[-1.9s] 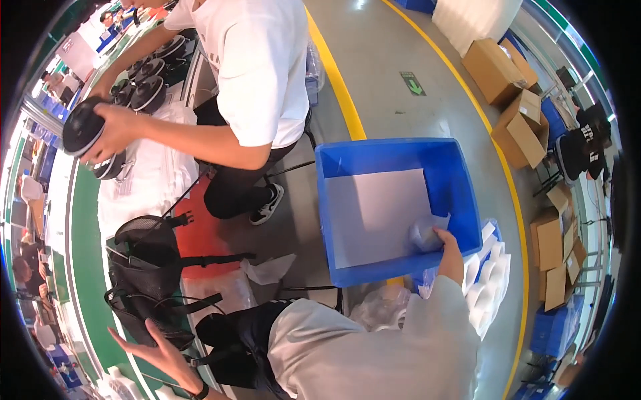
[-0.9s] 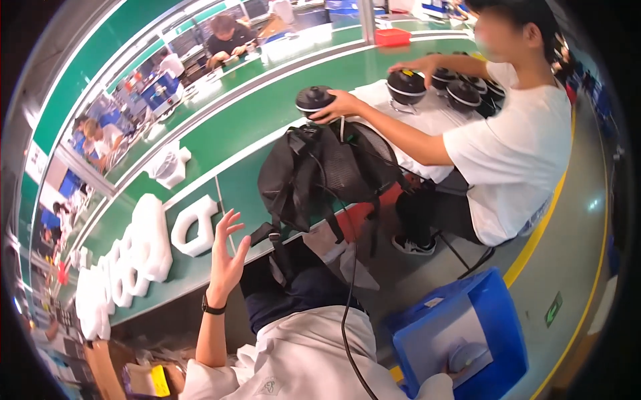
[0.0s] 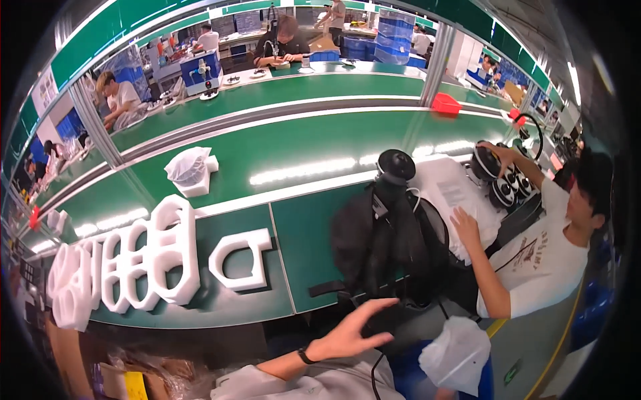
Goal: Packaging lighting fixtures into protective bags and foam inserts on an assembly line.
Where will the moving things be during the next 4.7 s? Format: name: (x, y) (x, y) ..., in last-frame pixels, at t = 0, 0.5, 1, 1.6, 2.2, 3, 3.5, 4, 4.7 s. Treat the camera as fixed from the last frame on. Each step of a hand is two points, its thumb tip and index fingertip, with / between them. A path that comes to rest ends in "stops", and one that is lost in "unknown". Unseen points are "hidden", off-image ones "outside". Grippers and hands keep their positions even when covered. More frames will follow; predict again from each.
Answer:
light fixture in white bag: (457, 354) (332, 238) (328, 239) (343, 247) (326, 245) (312, 241) (327, 246) (320, 252) (331, 250)
left hand: (388, 337)/(395, 299) (289, 244)/(295, 251) (275, 249)/(280, 239) (299, 260)/(309, 263) (274, 213)/(277, 200) (324, 207)/(305, 209) (320, 231)/(308, 213) (281, 194)/(285, 220) (315, 185)/(335, 206)
right hand: (436, 323)/(447, 303) (371, 235)/(349, 225) (373, 233)/(350, 222) (375, 243)/(355, 230) (363, 239)/(332, 231) (302, 223)/(291, 210) (280, 270)/(268, 261) (342, 287)/(348, 217) (354, 251)/(305, 268)

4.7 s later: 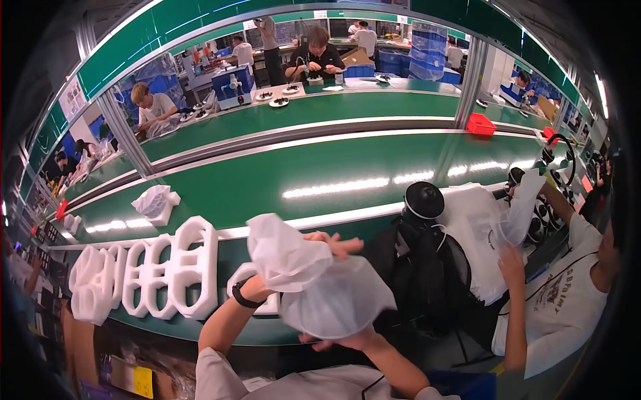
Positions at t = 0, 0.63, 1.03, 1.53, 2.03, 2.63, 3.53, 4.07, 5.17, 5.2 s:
light fixture in white bag: (334, 295) (331, 291) (318, 289) (309, 279) (268, 295) (211, 265) (218, 282) (216, 285) (228, 281) (230, 279)
white foam insert: (250, 287) (250, 287) (250, 287) (250, 287) (250, 287) (250, 287) (250, 287) (250, 287) (253, 306) (254, 306)
left hand: (315, 238)/(336, 258) (307, 282)/(343, 251) (318, 286)/(313, 256) (289, 287)/(289, 285) (256, 281)/(267, 277) (216, 250)/(239, 241) (219, 286)/(233, 279) (225, 294)/(225, 287) (229, 296)/(241, 285) (230, 296)/(240, 284)
right hand: (359, 293)/(309, 306) (372, 281)/(338, 270) (350, 284)/(331, 274) (376, 275)/(341, 260) (303, 328)/(319, 264) (260, 228)/(256, 235) (235, 279)/(249, 247) (236, 284)/(251, 255) (247, 290)/(257, 256) (248, 289)/(258, 256)

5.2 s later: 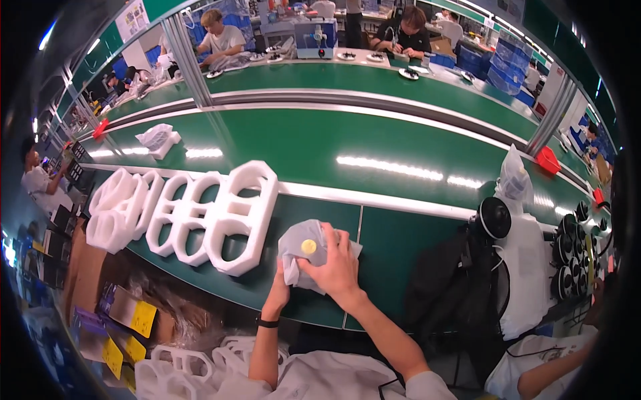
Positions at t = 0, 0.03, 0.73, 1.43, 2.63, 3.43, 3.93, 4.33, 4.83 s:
light fixture in white bag: (307, 252) (310, 251) (348, 258) (390, 152) (322, 146) stops
white foam insert: (311, 278) (312, 278) (337, 282) (381, 179) hidden (275, 156) stops
white foam insert: (236, 244) (236, 244) (236, 244) (236, 244) (251, 231) (305, 262) (303, 264) (302, 266) (311, 273)
white foam insert: (250, 187) (250, 187) (250, 187) (250, 187) (327, 159) (362, 241) (400, 232) (384, 234) (357, 218)
left hand: (280, 258)/(293, 247) (281, 257)/(292, 245) (321, 270)/(310, 252) (369, 155)/(364, 153) (267, 267)/(261, 257) (309, 295)/(310, 282) (319, 300)/(310, 282) (319, 301)/(312, 285) (315, 310)/(316, 289)
right hand: (306, 257)/(329, 224) (307, 257)/(330, 224) (349, 267)/(356, 249) (385, 154)/(397, 156) (359, 159)/(349, 152) (377, 273)/(384, 247) (403, 210)/(408, 206) (387, 195)/(412, 179) (374, 202)/(368, 187)

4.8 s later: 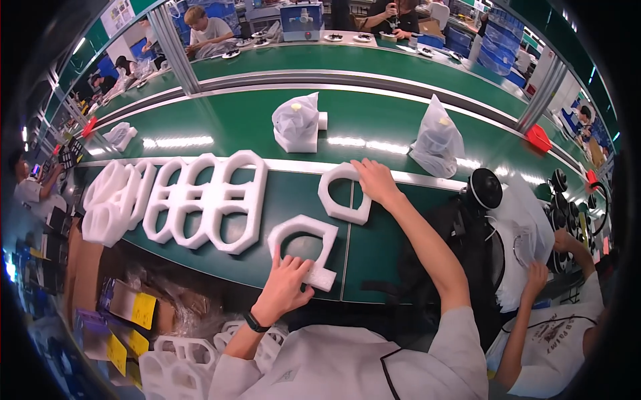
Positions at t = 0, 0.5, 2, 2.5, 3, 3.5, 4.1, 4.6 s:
white foam insert: (302, 249) (314, 238) (319, 241) stops
white foam insert: (346, 193) (338, 193) (325, 165) stops
light fixture in white bag: (437, 140) (437, 140) (423, 120) (431, 133) (421, 166) (434, 163) (435, 175) (410, 190)
left hand: (308, 285)/(307, 264) (331, 243)/(325, 212) (393, 110)/(394, 121) (380, 140)/(375, 141) (372, 133)/(375, 143) (387, 160)/(400, 165) (385, 97)/(395, 105) (439, 137)/(431, 134)
right hand: (362, 177)/(356, 162) (343, 175)/(334, 166) (444, 132)/(429, 125) (449, 146)/(433, 136) (449, 174)/(428, 159) (450, 176)/(432, 157) (447, 177)/(425, 154) (396, 175)/(397, 144)

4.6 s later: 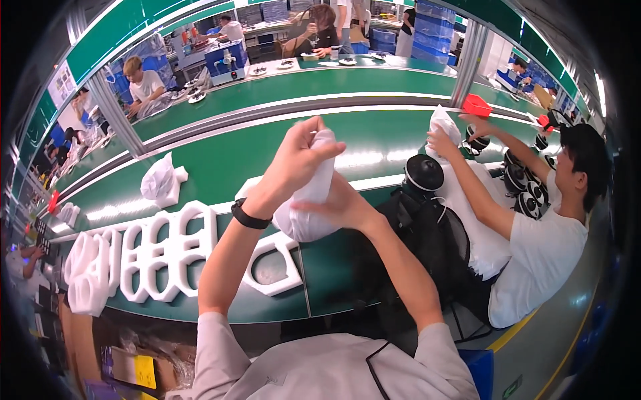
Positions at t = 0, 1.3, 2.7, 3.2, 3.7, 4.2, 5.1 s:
white foam insert: (250, 192) (250, 192) (250, 192) (250, 192) (250, 192) (250, 192) (259, 212)
light fixture in white bag: (309, 200) (345, 229) (299, 233) (312, 244) (300, 242) (242, 180) (248, 187)
left hand: (336, 142)/(329, 142) (300, 193)/(321, 181) (300, 208)/(307, 191) (319, 218)/(329, 194) (302, 239)/(302, 219) (245, 181)/(243, 169) (238, 179)/(247, 185)
right hand: (311, 189)/(308, 160) (341, 272)/(404, 215) (350, 271)/(324, 236) (364, 237)/(325, 221) (355, 247)/(334, 223) (253, 199)/(269, 147) (242, 198)/(268, 161)

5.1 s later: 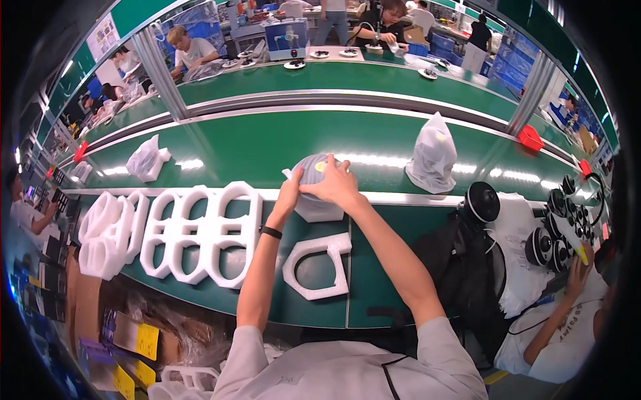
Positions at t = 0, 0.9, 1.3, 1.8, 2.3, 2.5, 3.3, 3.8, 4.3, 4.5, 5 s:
white foam insert: (319, 208) (328, 159) (313, 179) stops
light fixture in white bag: (317, 181) (327, 135) (308, 161) stops
light fixture in white bag: (433, 156) (433, 156) (433, 156) (411, 149) (443, 147) (453, 170) (429, 252) (429, 247) (420, 240) (435, 231) (444, 241)
left hand: (296, 167)/(301, 174) (311, 142)/(314, 144) (314, 144)/(294, 130) (392, 139)/(391, 145) (402, 133)/(390, 120) (392, 138)/(379, 135) (378, 189)/(365, 201) (370, 177)/(370, 193) (383, 185)/(388, 191) (384, 207)/(387, 208) (395, 208)/(394, 215)
right hand: (301, 190)/(333, 154) (330, 146)/(331, 143) (384, 141)/(395, 128) (409, 144)/(401, 150) (443, 144)/(413, 133) (457, 162)/(423, 141) (426, 221)/(408, 206) (426, 225)/(409, 206) (424, 228)/(405, 212) (440, 220)/(421, 202) (441, 225)/(420, 212)

